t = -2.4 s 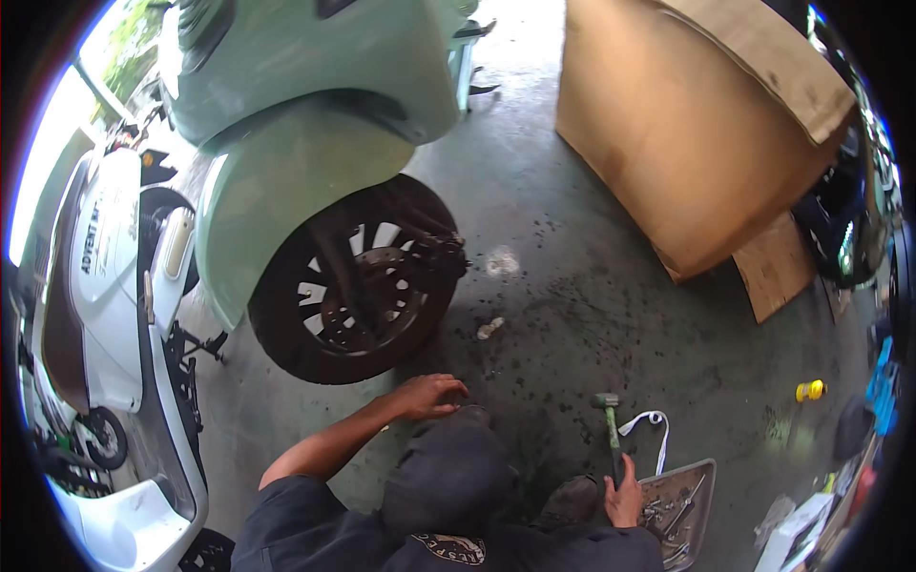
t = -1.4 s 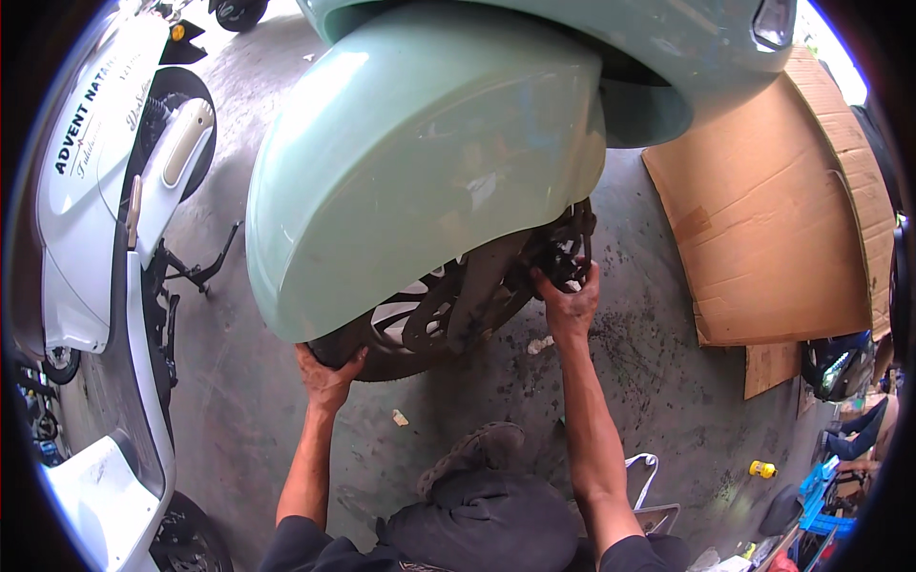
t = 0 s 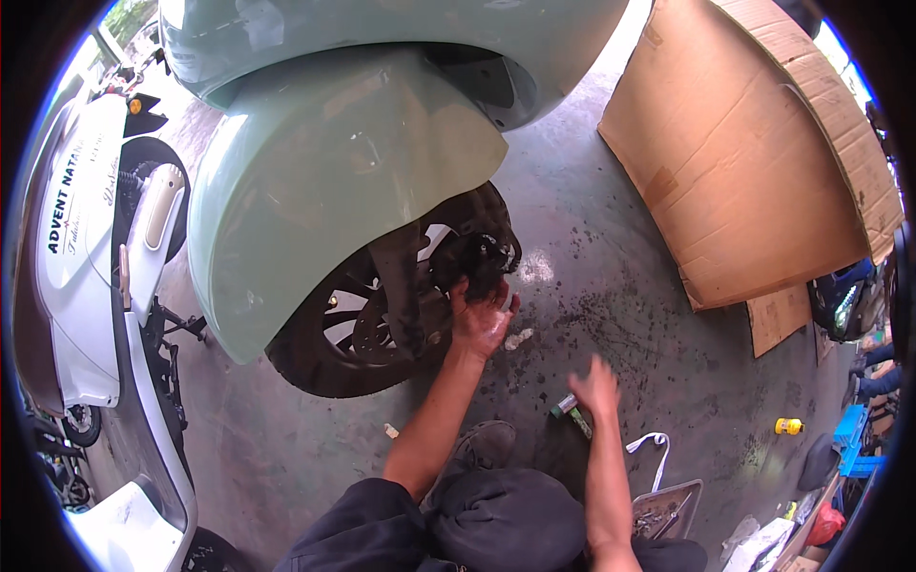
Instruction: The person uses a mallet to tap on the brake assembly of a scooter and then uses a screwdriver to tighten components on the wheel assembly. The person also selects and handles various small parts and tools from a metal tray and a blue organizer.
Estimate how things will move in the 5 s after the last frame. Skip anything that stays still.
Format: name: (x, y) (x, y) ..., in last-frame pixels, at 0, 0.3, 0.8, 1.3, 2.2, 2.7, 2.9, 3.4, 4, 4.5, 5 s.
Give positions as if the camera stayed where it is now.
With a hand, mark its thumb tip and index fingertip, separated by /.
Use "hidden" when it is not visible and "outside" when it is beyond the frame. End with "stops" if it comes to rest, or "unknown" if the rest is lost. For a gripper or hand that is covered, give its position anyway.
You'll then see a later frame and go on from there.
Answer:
green-headed mallet with black grip: (581, 423) (587, 399) (552, 296) (536, 296) (539, 254) (528, 250) (529, 261) (542, 292) (528, 353) (529, 351) (584, 237)
left hand: (454, 276)/(482, 268) (456, 279)/(480, 277) (457, 277)/(481, 276) (456, 282)/(480, 277) (450, 283)/(479, 272) (448, 284)/(481, 272) (453, 281)/(485, 270) (450, 293)/(478, 286) (453, 291)/(482, 278) (452, 290)/(480, 287) (451, 290)/(480, 285)
right hand: (567, 378)/(591, 354) (578, 396)/(586, 394) (569, 264)/(563, 275) (533, 265)/(531, 275) (539, 238)/(533, 253) (516, 255)/(525, 265) (519, 256)/(525, 268) (528, 276)/(528, 294) (507, 343)/(514, 334) (530, 322)/(530, 324) (566, 220)/(559, 244)

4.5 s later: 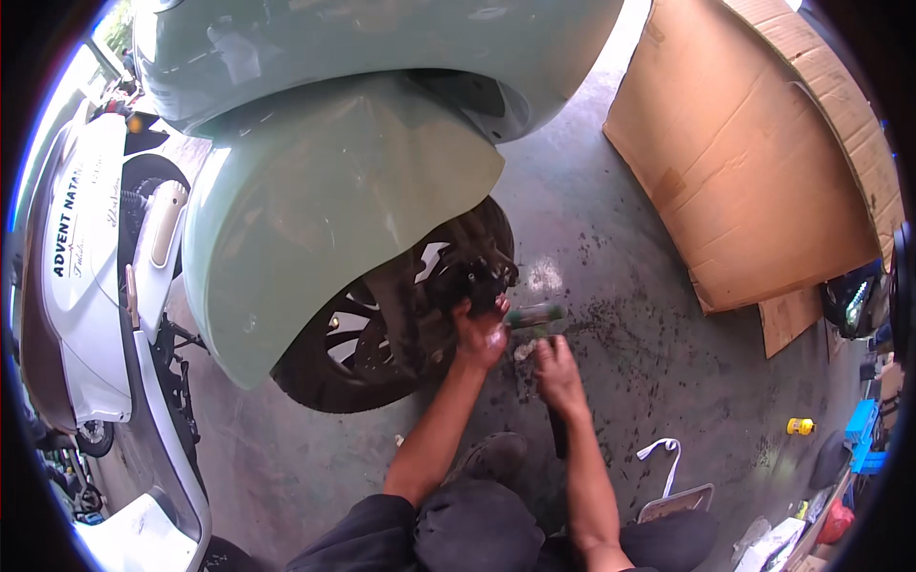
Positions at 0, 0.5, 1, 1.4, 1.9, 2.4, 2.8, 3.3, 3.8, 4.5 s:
green-headed mallet with black grip: (547, 365) (605, 253) (551, 278) (573, 274) (571, 288) (551, 292) (603, 307) (625, 392) (540, 327) (522, 318)
scooter front wheel with mint-green fender: (391, 307) (397, 309) (389, 308) (396, 307) (401, 314) (391, 308) (401, 312) (399, 298) (431, 273) (422, 274)
left hand: (469, 301)/(497, 298) (468, 302)/(497, 297) (467, 305)/(497, 302) (466, 301)/(495, 291) (468, 301)/(498, 297) (467, 304)/(495, 296) (470, 304)/(498, 296) (440, 312)/(473, 308) (462, 337)/(475, 298) (452, 299)/(462, 285)
right hand: (548, 334)/(548, 335) (585, 231)/(577, 256) (538, 265)/(548, 281) (547, 256)/(555, 282) (551, 268)/(564, 290) (532, 279)/(543, 304) (606, 313)/(607, 308) (622, 399)/(629, 389) (548, 325)/(535, 340) (528, 309)/(522, 332)

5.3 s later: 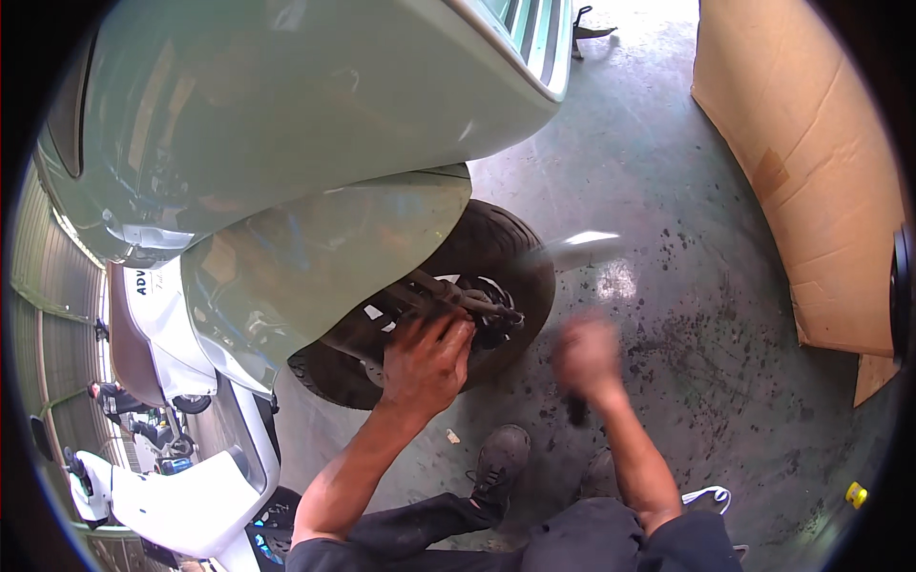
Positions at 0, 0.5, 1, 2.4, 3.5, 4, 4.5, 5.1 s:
green-headed mallet with black grip: (575, 322) (540, 339) (534, 330) (526, 355) (519, 312) (544, 312) (551, 338) (573, 326)
scooter front wheel with mint-green fender: (422, 307) (413, 314) (409, 312) (400, 323) (394, 321) (387, 325) (380, 338) (302, 398)
left hand: (462, 336)/(463, 331) (456, 348)/(459, 337) (449, 347)/(451, 339) (436, 346)/(439, 338) (431, 351)/(432, 340) (429, 351)/(432, 341) (434, 348)/(438, 338) (462, 334)/(503, 310)
right hand: (581, 322)/(571, 331) (560, 326)/(556, 350) (549, 318)/(548, 339) (512, 363)/(518, 380) (516, 317)/(526, 328) (549, 311)/(560, 329) (546, 339)/(554, 346) (573, 311)/(567, 331)

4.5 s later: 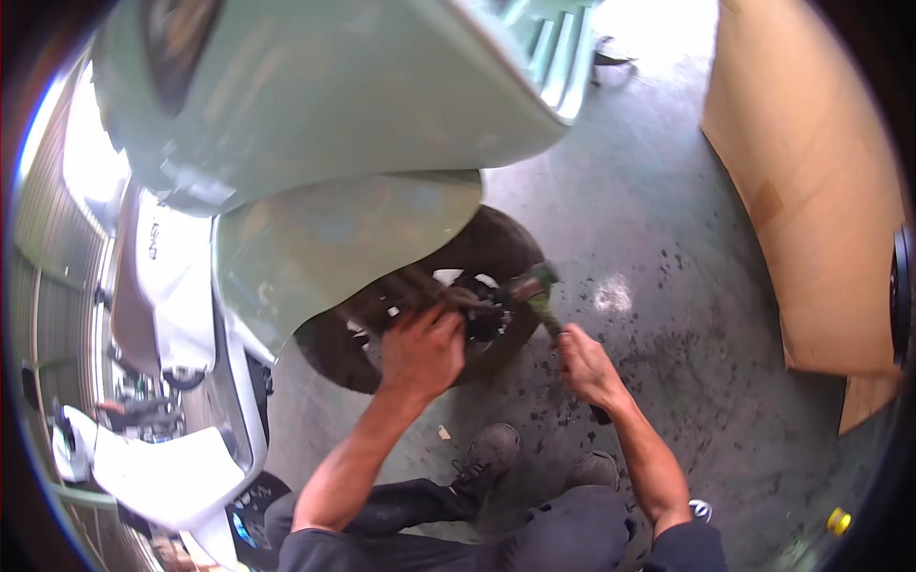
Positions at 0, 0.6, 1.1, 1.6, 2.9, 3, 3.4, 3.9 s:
green-headed mallet with black grip: (561, 336) (573, 330) (575, 337) (564, 350) (617, 429) (597, 423) (553, 375) (671, 428)
scooter front wheel with mint-green fender: (421, 303) (328, 357) (367, 343) (364, 347) (429, 394) (429, 394) (429, 394) (440, 340)
left hand: (452, 332)/(458, 322) (478, 323)/(518, 305) (512, 308)/(533, 300) (505, 320)/(527, 308) (437, 426)/(452, 427) (465, 460)/(478, 464) (618, 255)/(609, 247) (528, 235)/(520, 228)
right hand: (557, 336)/(561, 345) (584, 312)/(576, 332) (623, 291)/(605, 320) (614, 309)/(607, 330) (606, 431)/(602, 436) (589, 422)/(587, 426) (548, 393)/(539, 389) (671, 438)/(646, 422)

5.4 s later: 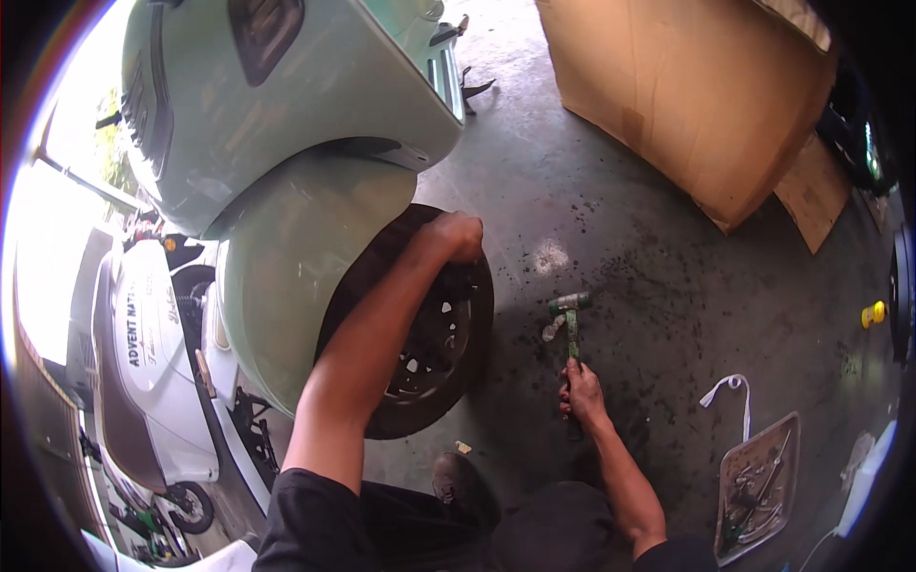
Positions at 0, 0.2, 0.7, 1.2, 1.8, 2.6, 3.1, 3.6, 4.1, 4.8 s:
green-headed mallet with black grip: (574, 350) (582, 343) (547, 280) (560, 366) stops
scooter front wheel with mint-green fender: (405, 322) (384, 317) (395, 327) stops
left hand: (464, 251)/(465, 247) (452, 284)/(454, 278) (441, 328)/(473, 304) (461, 324)/(463, 302) (473, 306)/(474, 284) (463, 311)/(467, 281) (467, 294)/(461, 287) (468, 294)/(483, 281) (590, 263)/(614, 264) (743, 274)/(739, 273)
right hand: (570, 361)/(564, 375) (583, 352)/(575, 365) (553, 286)/(550, 300) (522, 315)/(523, 308) (490, 305)/(481, 301) (489, 312)/(483, 307) (595, 355)/(598, 354) outside outside outside

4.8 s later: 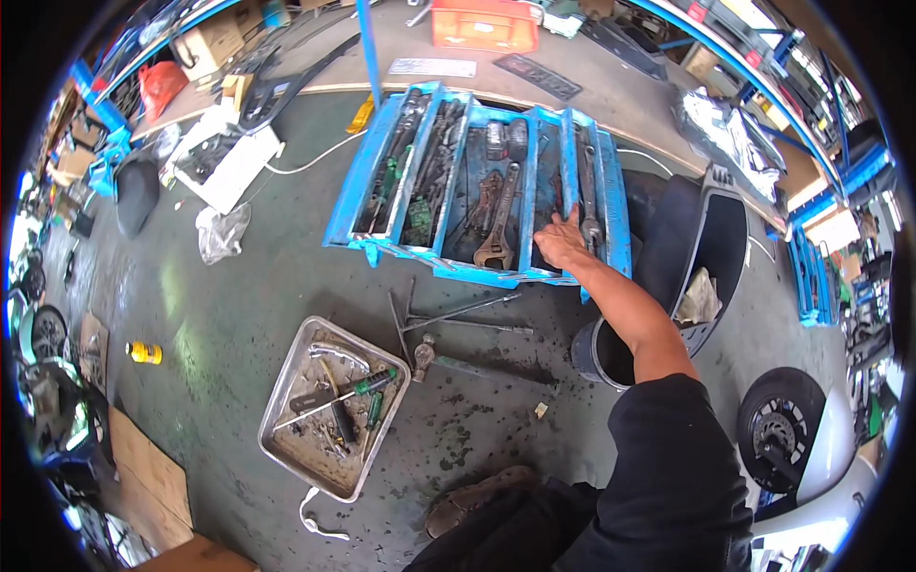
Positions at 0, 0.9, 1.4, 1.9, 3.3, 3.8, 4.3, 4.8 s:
left hand: outside (241, 517)/(240, 507) (285, 569)/(283, 559) outside outside outside outside outside
right hand: (551, 247)/(546, 248) (534, 235)/(537, 236) (540, 228)/(540, 233) (519, 169)/(534, 158) unknown

